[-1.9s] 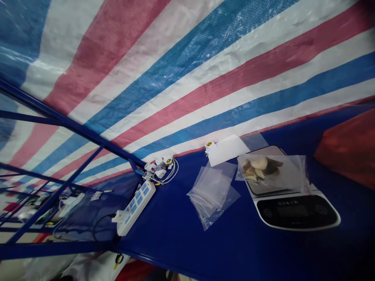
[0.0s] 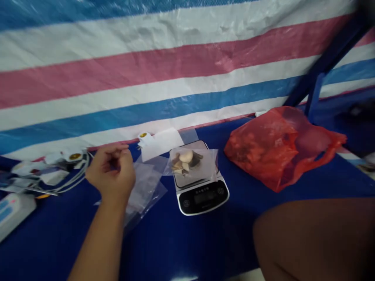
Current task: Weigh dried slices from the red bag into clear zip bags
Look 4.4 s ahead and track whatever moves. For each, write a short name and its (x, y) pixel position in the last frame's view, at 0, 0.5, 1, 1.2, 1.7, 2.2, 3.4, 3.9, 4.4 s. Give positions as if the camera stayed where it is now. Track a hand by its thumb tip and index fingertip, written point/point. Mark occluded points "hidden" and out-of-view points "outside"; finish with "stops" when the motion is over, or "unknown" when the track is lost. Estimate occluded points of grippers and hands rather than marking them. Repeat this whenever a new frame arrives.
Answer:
filled clear zip bag of dried slices: (192, 162) (192, 162) (192, 162) (192, 162) (192, 162) (192, 162) (192, 162) (192, 162) (183, 158)
left hand: (129, 151)/(130, 148) (139, 156)/(140, 152) (151, 162)/(127, 180) (138, 158)/(124, 186) (134, 158)/(150, 176) (134, 158)/(144, 172) (142, 158)/(136, 173) (147, 161)/(148, 162) (108, 157)/(108, 158)

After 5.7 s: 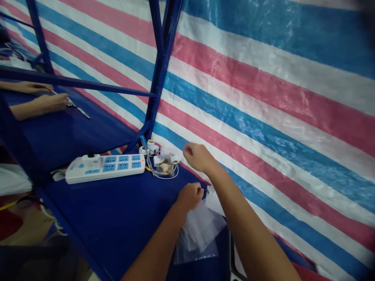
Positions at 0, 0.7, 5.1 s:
clear zip bag: hidden (222, 236) outside
right hand: (186, 157)/(184, 158) (248, 249)/(245, 258) unknown

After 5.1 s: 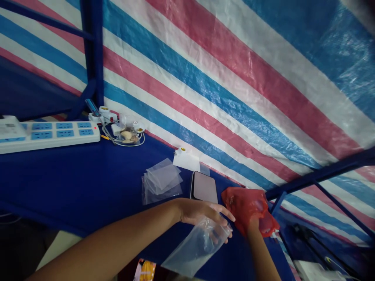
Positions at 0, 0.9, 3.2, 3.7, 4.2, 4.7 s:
clear zip bag: (196, 247) (201, 237) (201, 240) stops
red plastic bag: hidden (250, 214) (257, 213) (263, 217) (258, 219) (258, 219)
handful of dark-edged dried slices: hidden hidden (258, 218) (275, 241) (286, 238) (242, 198)
left hand: (228, 228)/(234, 224) (223, 207)/(231, 208) (225, 220)/(234, 211) (225, 220)/(233, 211) (226, 220)/(233, 212) (226, 223)/(234, 212)

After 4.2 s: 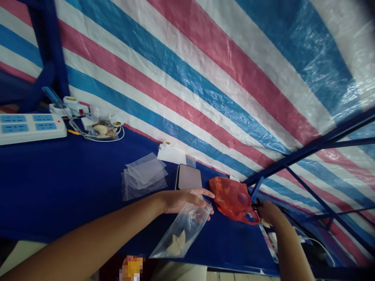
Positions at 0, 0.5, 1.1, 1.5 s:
clear zip bag: (183, 230) (182, 230) (184, 228) (182, 220)
few pale dried slices: (176, 244) (177, 245) (175, 246) (172, 236)
handful of dark-edged dried slices: (262, 217) (224, 186) (208, 193) (181, 228)
left hand: (206, 207)/(215, 199) (206, 209)/(215, 199) (202, 210)/(216, 198) (202, 202)/(217, 189)
right hand: (256, 206)/(257, 211) (229, 184)/(225, 183) (214, 194)/(211, 203) (225, 195)/(222, 191)

